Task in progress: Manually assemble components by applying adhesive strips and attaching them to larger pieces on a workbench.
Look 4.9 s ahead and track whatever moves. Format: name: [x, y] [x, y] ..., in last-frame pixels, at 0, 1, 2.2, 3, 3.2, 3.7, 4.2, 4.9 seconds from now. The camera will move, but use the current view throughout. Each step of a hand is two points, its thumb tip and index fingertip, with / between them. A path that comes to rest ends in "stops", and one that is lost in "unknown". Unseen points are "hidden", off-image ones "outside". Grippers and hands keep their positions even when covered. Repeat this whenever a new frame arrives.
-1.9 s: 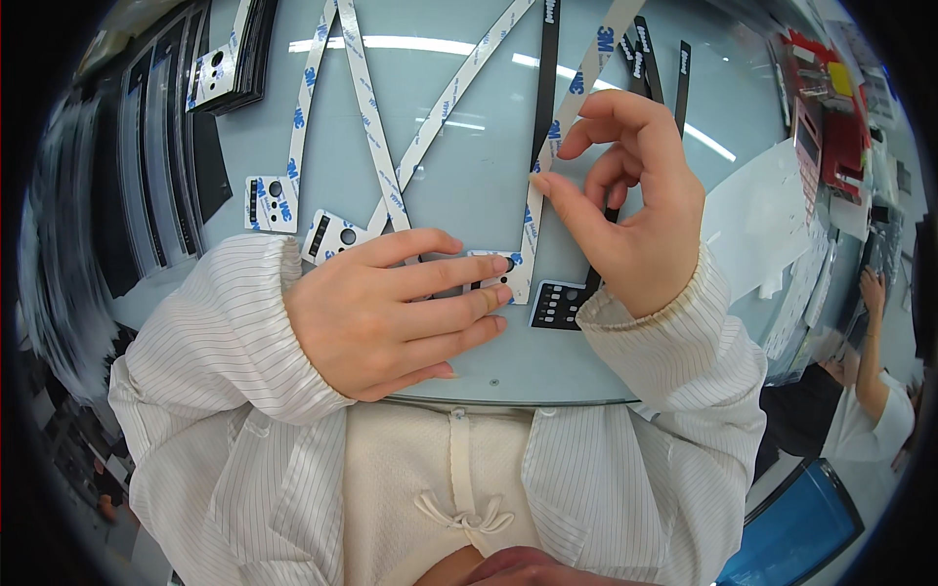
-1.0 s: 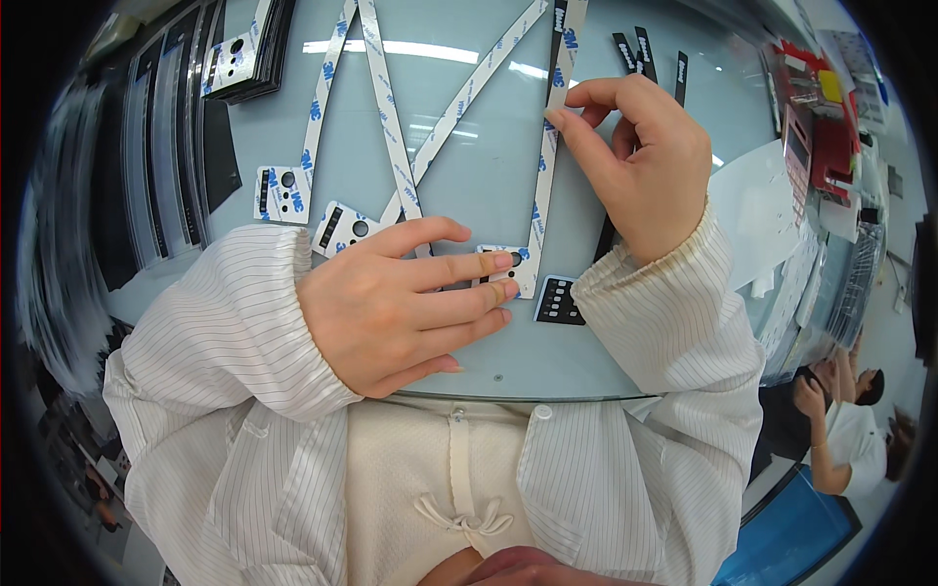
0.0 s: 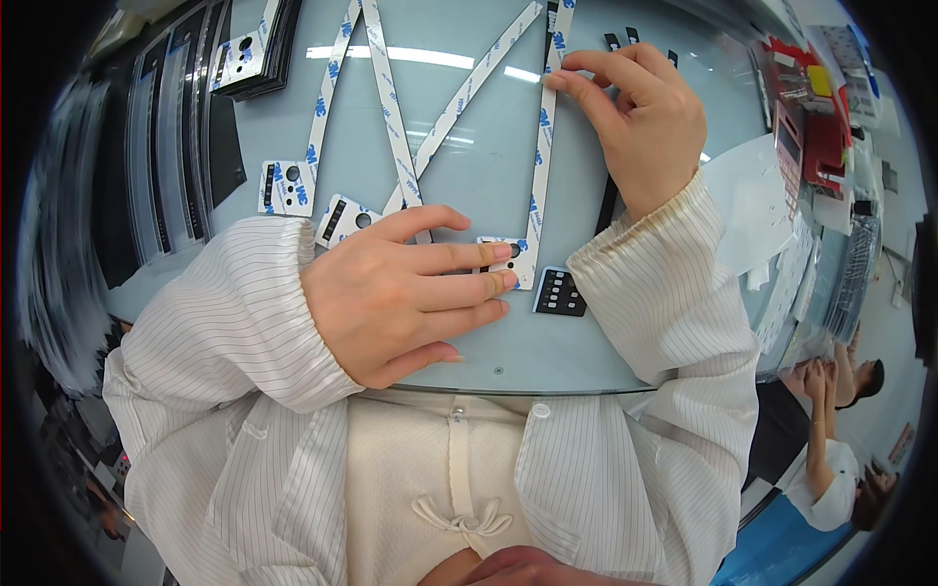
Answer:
flag-shaped panel with white 3M backing: [539, 183] [542, 178] [528, 156] [509, 121] [510, 112] [482, 102] [463, 111] [493, 149]
flag-shaped panel with white 3M backing: [400, 146] [400, 146] [400, 146] [400, 146] [400, 146] [400, 146] [400, 146] [339, 127]
empty translucent liner sheet: [744, 205] [744, 205] [744, 205] [695, 204] [701, 209] [735, 411] [636, 426] hidden
left hand: [448, 345]/[495, 305] [449, 343]/[496, 304] [439, 321]/[482, 294] [423, 276]/[485, 232] [410, 251]/[464, 193] [352, 231]/[421, 186] [352, 218]/[417, 181] [410, 261]/[465, 200]
right hand: [564, 82]/[574, 67] [570, 19]/[581, 20] [530, 267]/[515, 211] [647, 284]/[722, 264] [672, 293]/[725, 271] [694, 421]/[698, 418] [671, 446]/[667, 456] [513, 276]/[529, 197]

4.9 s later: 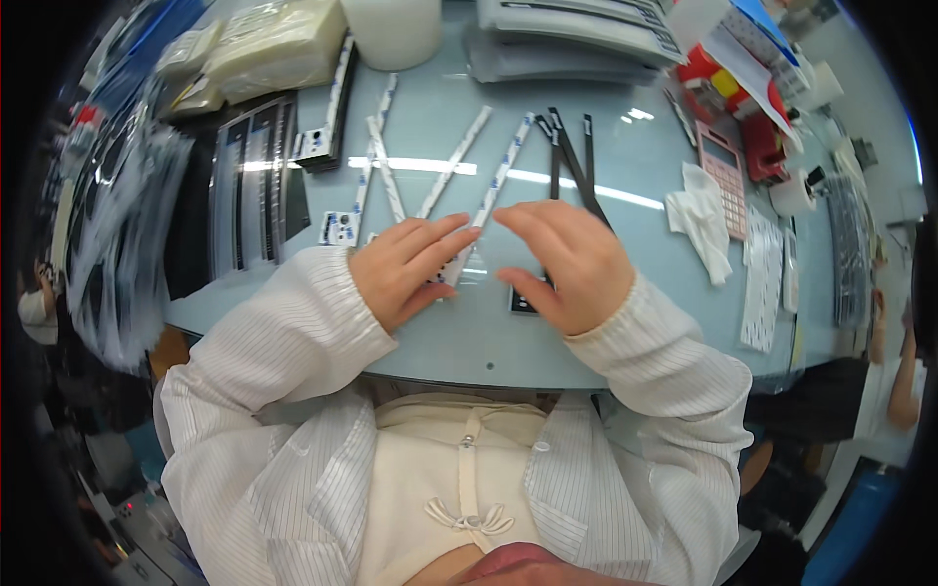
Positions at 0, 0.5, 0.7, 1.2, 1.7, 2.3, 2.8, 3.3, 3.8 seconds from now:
flag-shaped panel with white 3M backing: [488, 201] [495, 190] [493, 199] [478, 215] [457, 225] [472, 212] [470, 213] [465, 208] [430, 189]
flag-shaped panel with white 3M backing: [365, 176] [365, 176] [365, 176] [365, 176] [365, 176] [365, 176] [365, 176] [379, 153] [378, 166]
flag-shaped panel with white 3M backing: [443, 179] [443, 179] [443, 179] [436, 203] [434, 203] [440, 199] [440, 198] [432, 204] [417, 169]
flag-shaped panel with white 3M backing: [391, 190] [390, 191] [392, 192] [399, 192] [395, 183] [408, 164] [393, 167] [378, 174] [369, 190]
left hand: [440, 290]/[473, 232] [426, 313]/[446, 238] [407, 313]/[429, 245] [379, 302]/[408, 245] [382, 278]/[406, 230] [389, 280]/[404, 235] [386, 279]/[392, 239] [377, 283]/[379, 241] [344, 224]/[368, 188]
right hand: [511, 282]/[506, 212] [469, 292]/[456, 226] [464, 291]/[450, 247] [464, 312]/[449, 286] [456, 319]/[438, 305] [477, 305]/[458, 291] [465, 314]/[448, 297] [468, 304]/[454, 286] [456, 289]/[435, 240]

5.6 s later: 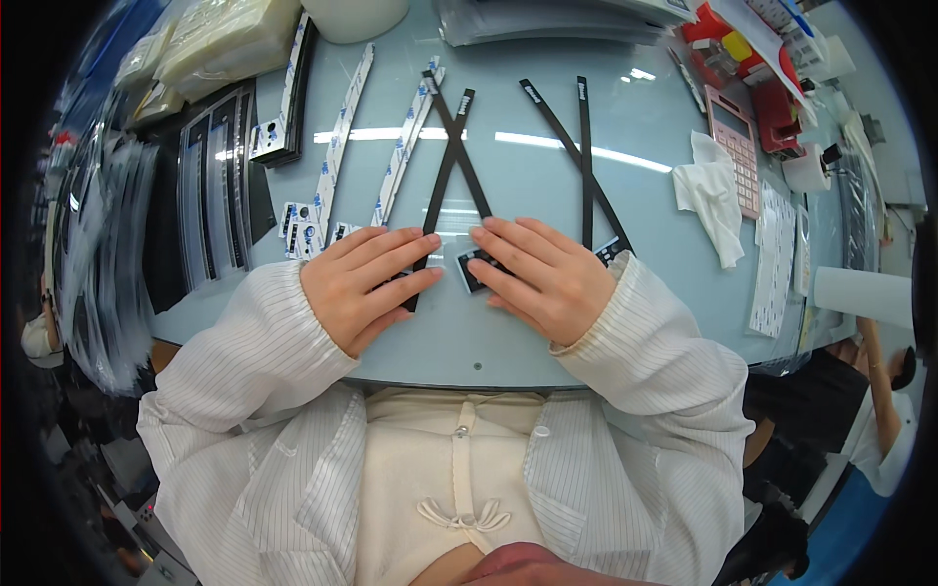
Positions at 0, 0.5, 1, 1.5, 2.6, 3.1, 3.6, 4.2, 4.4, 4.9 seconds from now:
black flag-shaped panel: [472, 179] [515, 193] [507, 190] [518, 215] stops
sheet of 3M adhesive strips: [772, 261] [772, 261] [772, 261] [772, 261] [810, 215] [812, 236] [803, 242] [803, 242] [805, 227] [834, 162]
left hand: [396, 311]/[438, 269] [424, 297]/[451, 259] [421, 301]/[451, 262] [362, 241]/[372, 219] [342, 230]/[356, 212] [330, 233]/[346, 214] [661, 265]/[752, 255] [760, 233]/[779, 237] [773, 208]/[778, 207] [794, 71]/[780, 48]
right hand: [505, 298]/[487, 261] [498, 309]/[493, 280] [496, 302]/[491, 272] [668, 214]/[674, 205] [811, 296]/[819, 287] [803, 301]/[808, 296] [787, 305]/[790, 299] [794, 289]/[808, 297] [792, 286]/[790, 277] [803, 336]/[807, 330]

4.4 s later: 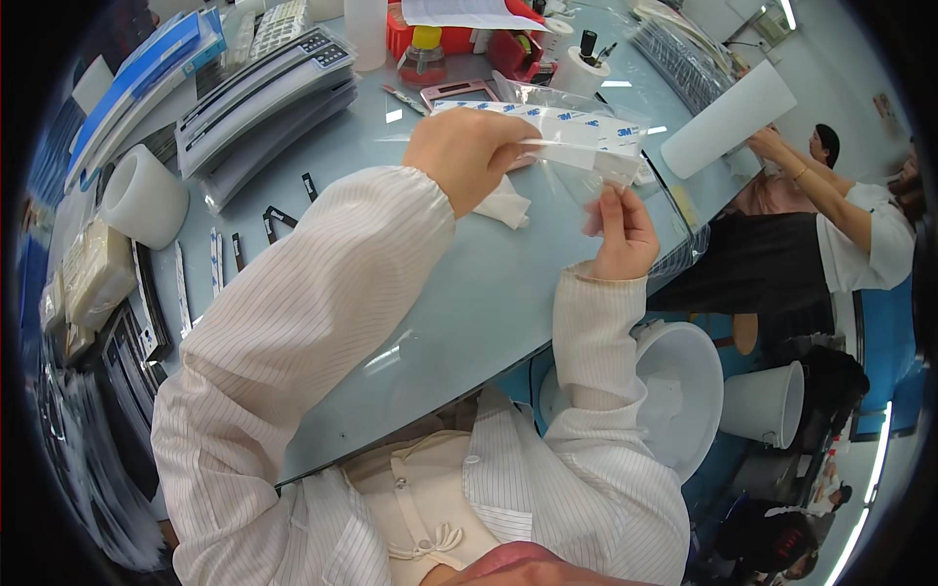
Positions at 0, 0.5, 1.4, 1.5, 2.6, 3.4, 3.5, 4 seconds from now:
sheet of 3M adhesive strips: [542, 135] [437, 70] [201, 199] [199, 202] [193, 223] [238, 379] [229, 382] [225, 408]
left hand: [513, 145]/[524, 139] [352, 50]/[355, 36] [130, 215]/[127, 201] [124, 220]/[124, 207] [167, 293]/[167, 247] [183, 364]/[145, 271] [209, 347]/[185, 276] [210, 368]/[192, 320]
right hand: [607, 190]/[604, 183] [666, 221]/[668, 212] [680, 410]/[672, 409] [681, 409]/[673, 408] [342, 465]/[272, 230] [256, 374]/[250, 351] [256, 380]/[254, 356] [235, 324]/[245, 322]

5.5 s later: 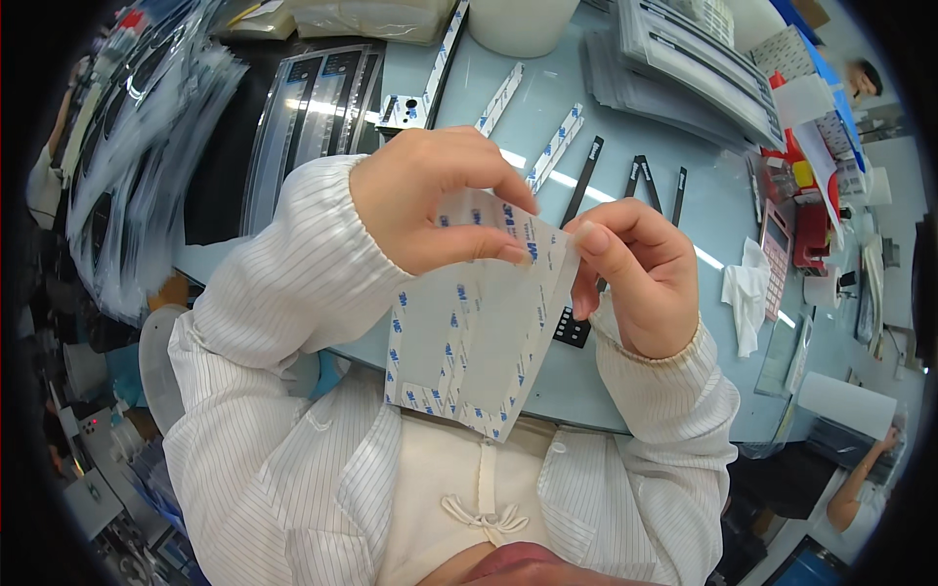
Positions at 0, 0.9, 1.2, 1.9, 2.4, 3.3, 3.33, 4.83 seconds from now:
sheet of 3M adhesive strips: [472, 311] [465, 303] [460, 309] [448, 317] [442, 313] [451, 307] [451, 307] [427, 199]
left hand: [498, 256]/[520, 197] [474, 241]/[480, 216] [471, 250]/[480, 227] [471, 251]/[459, 231] [463, 252]/[452, 233] [458, 244]/[464, 220] [459, 241]/[467, 217] [376, 194]/[377, 160]
right hand: [584, 228]/[572, 241] [568, 233]/[545, 247] [518, 280]/[530, 262] [521, 253]/[515, 228] [532, 266]/[530, 256] [539, 240]/[519, 258] [538, 239]/[518, 260] [539, 80]/[517, 99]

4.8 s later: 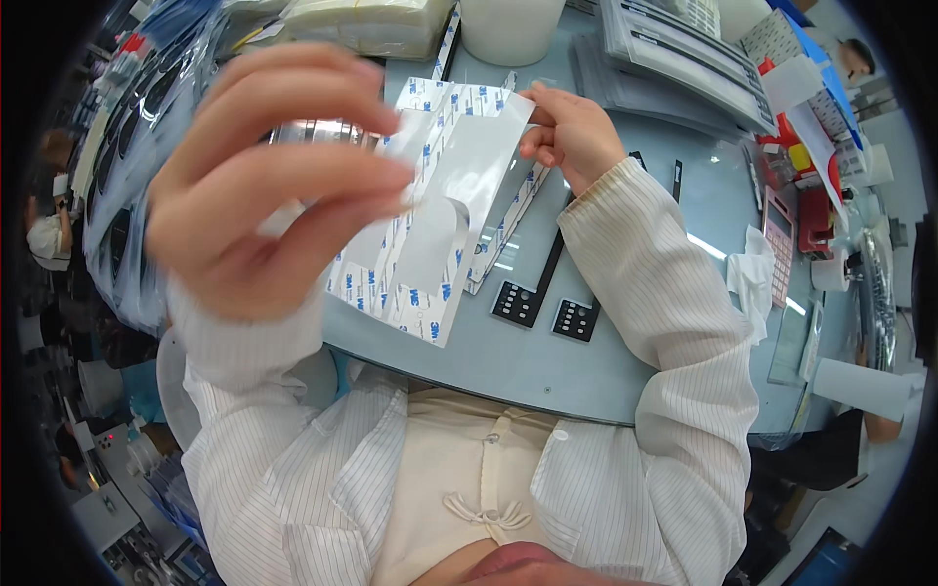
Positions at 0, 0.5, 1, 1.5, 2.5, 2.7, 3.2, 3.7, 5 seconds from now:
sheet of 3M adhesive strips: [432, 205] [445, 207] [447, 205] [459, 190] [450, 169] [452, 169] [451, 182] [451, 181] [461, 213]
flag-shaped white 3M adhesive strip: [466, 227] [500, 199] [510, 197] [492, 228] [413, 251] [404, 254] [495, 209] [498, 203] [596, 232]
left hand: [382, 195]/[383, 163] [485, 114]/[492, 99] [494, 143]/[506, 56] [486, 309]/[505, 187] [468, 269]/[487, 212] [472, 288]/[493, 212] [468, 315]/[478, 210] [471, 309]/[487, 202] [456, 338]/[493, 272]
right hand: [535, 85]/[515, 104] [518, 180]/[522, 146] [516, 172]/[521, 161] [507, 222]/[504, 209] [448, 255]/[448, 247] [444, 260]/[438, 250] [492, 273]/[502, 188] [492, 261]/[518, 194] [581, 271]/[641, 194]

